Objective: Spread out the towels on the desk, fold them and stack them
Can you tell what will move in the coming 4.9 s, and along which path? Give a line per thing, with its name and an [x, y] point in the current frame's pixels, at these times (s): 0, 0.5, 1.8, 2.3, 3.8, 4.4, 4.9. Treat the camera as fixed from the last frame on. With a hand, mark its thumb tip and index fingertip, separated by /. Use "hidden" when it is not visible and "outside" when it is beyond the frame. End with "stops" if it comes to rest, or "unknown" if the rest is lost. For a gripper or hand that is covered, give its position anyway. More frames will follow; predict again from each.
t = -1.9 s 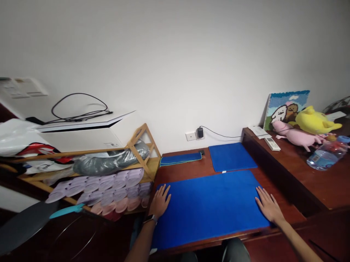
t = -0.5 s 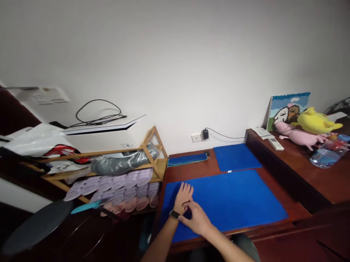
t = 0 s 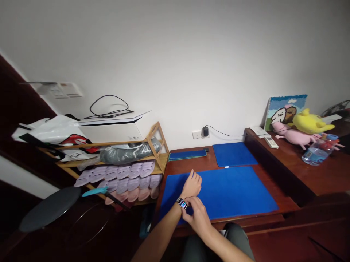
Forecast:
plain blue towel: [219, 194] [219, 194] [219, 194] [219, 194] [210, 191] [194, 197] [184, 203]
left hand: [200, 184]/[201, 177] [191, 178]/[192, 174] [177, 182]/[175, 175] [177, 182]/[175, 174] unknown
right hand: [185, 209]/[183, 203] [214, 184]/[210, 180] [192, 182]/[192, 174] [249, 172]/[251, 167] [251, 165]/[250, 165] [191, 161]/[190, 163] [171, 180]/[168, 178]

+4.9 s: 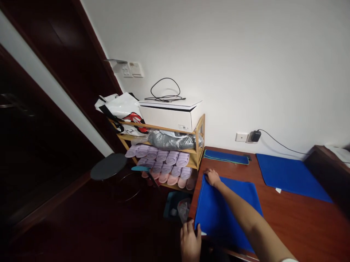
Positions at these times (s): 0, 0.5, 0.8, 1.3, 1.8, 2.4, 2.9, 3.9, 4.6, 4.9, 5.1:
plain blue towel: [225, 213] [234, 211] [255, 206] outside [257, 212] [248, 209] [248, 209] [250, 217] [254, 215] stops
left hand: [196, 225]/[196, 223] [196, 218]/[195, 216] [206, 200]/[202, 193] [252, 201]/[240, 189] [233, 178]/[235, 175] [231, 230]/[231, 215] [247, 225]/[248, 212] [246, 223]/[244, 209] [248, 214]/[248, 201] [269, 201]/[270, 192] [245, 190]/[244, 181]
right hand: [207, 177]/[204, 175] [222, 171]/[222, 171] [294, 182]/[285, 177] outside [280, 186]/[273, 182] [268, 240]/[268, 223] [257, 222]/[258, 209] [269, 214]/[266, 199] [272, 200]/[272, 190] [272, 200]/[269, 189] [271, 199]/[269, 188]

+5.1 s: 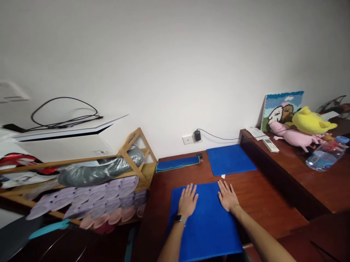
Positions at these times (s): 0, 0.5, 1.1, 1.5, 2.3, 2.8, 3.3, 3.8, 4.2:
left hand: [197, 194]/[196, 185] [182, 196]/[180, 187] [216, 194]/[215, 185] [178, 199]/[176, 190] [204, 193]/[201, 184] [183, 201]/[178, 189] [196, 201]/[194, 189] [186, 214]/[180, 202] [181, 216]/[176, 203]
right hand: [219, 192]/[218, 182] [219, 189]/[218, 179] [218, 190]/[217, 181] [217, 190]/[218, 180] [217, 190]/[218, 180] [219, 191]/[220, 181] [221, 204]/[221, 193] [222, 204]/[221, 193] [222, 209]/[223, 196]

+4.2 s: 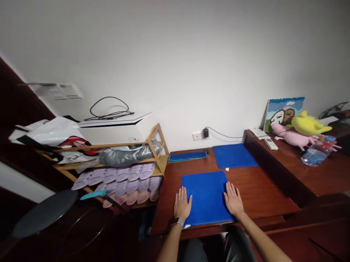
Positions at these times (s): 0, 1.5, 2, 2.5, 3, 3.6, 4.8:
left hand: [191, 195]/[186, 186] [190, 207]/[186, 196] [188, 203]/[183, 193] [217, 180]/[215, 172] [186, 181]/[184, 173] [219, 180]/[217, 172] [219, 189]/[217, 180]
right hand: [225, 192]/[226, 183] [229, 208]/[230, 196] [230, 204]/[229, 193] [219, 178]/[220, 171] [219, 178]/[221, 171] [220, 179]/[220, 172] [223, 189]/[223, 181]

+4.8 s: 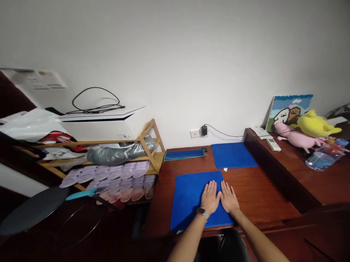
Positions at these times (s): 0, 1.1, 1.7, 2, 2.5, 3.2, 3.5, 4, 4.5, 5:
plain blue towel: [201, 199] [201, 199] [201, 199] [201, 199] [207, 214] [241, 170] [238, 141] [231, 152] [230, 156] [230, 156]
left hand: [216, 192]/[214, 182] [205, 201]/[203, 189] [176, 216]/[177, 202] [174, 237]/[178, 224] [164, 239]/[174, 229] [211, 151]/[210, 151] [216, 143]/[217, 142] [217, 167]/[221, 166] [175, 185]/[176, 179] [175, 186]/[177, 180]
right hand: [220, 192]/[221, 183] [223, 203]/[223, 192] [224, 205]/[223, 193] [229, 230]/[224, 217] [251, 232]/[242, 223] [268, 147]/[264, 147] [263, 136]/[260, 134] [253, 165]/[250, 163] [224, 165]/[222, 164] [181, 160]/[179, 161]

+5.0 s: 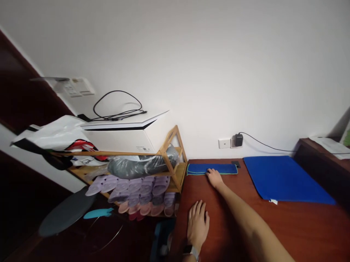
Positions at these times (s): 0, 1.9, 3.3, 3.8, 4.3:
blue towel with green trim: [212, 169] outside hidden hidden hidden
left hand: [204, 213]/[206, 203] [203, 256]/[208, 233] unknown

